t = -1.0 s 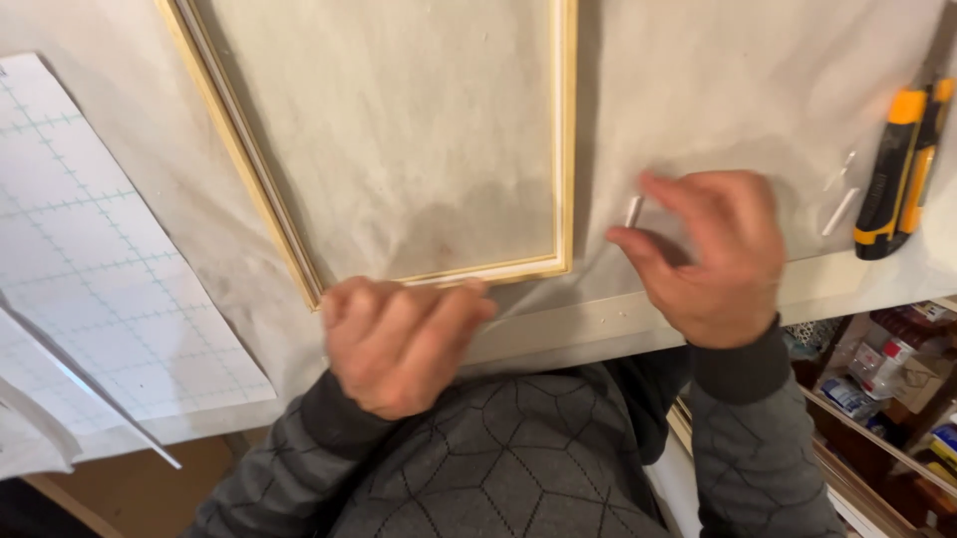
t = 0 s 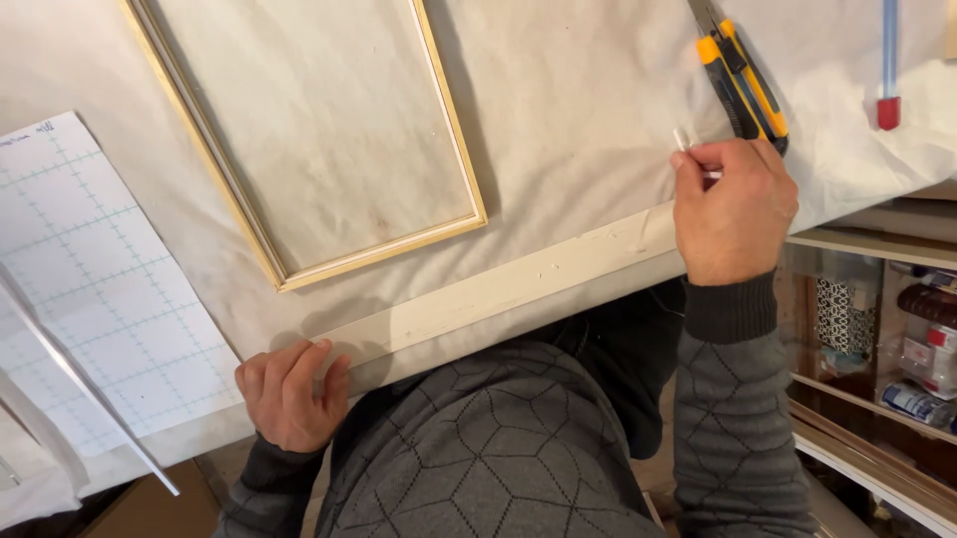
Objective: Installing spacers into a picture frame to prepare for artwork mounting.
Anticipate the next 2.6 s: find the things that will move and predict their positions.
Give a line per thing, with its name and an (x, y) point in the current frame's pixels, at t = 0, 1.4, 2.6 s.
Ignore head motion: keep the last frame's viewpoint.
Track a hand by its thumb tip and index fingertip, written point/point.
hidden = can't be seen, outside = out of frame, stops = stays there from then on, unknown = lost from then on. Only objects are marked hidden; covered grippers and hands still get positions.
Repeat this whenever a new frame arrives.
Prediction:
wooden picture frame: (307, 97) (323, 91) (257, 3)
short white spacer offcut: (712, 175) outside outside
left hand: (343, 352)/(321, 344) (337, 355)/(264, 317) (334, 345)/(301, 330)
right hand: (678, 166)/(696, 169) (468, 254)/(475, 209) (423, 205)/(430, 147)

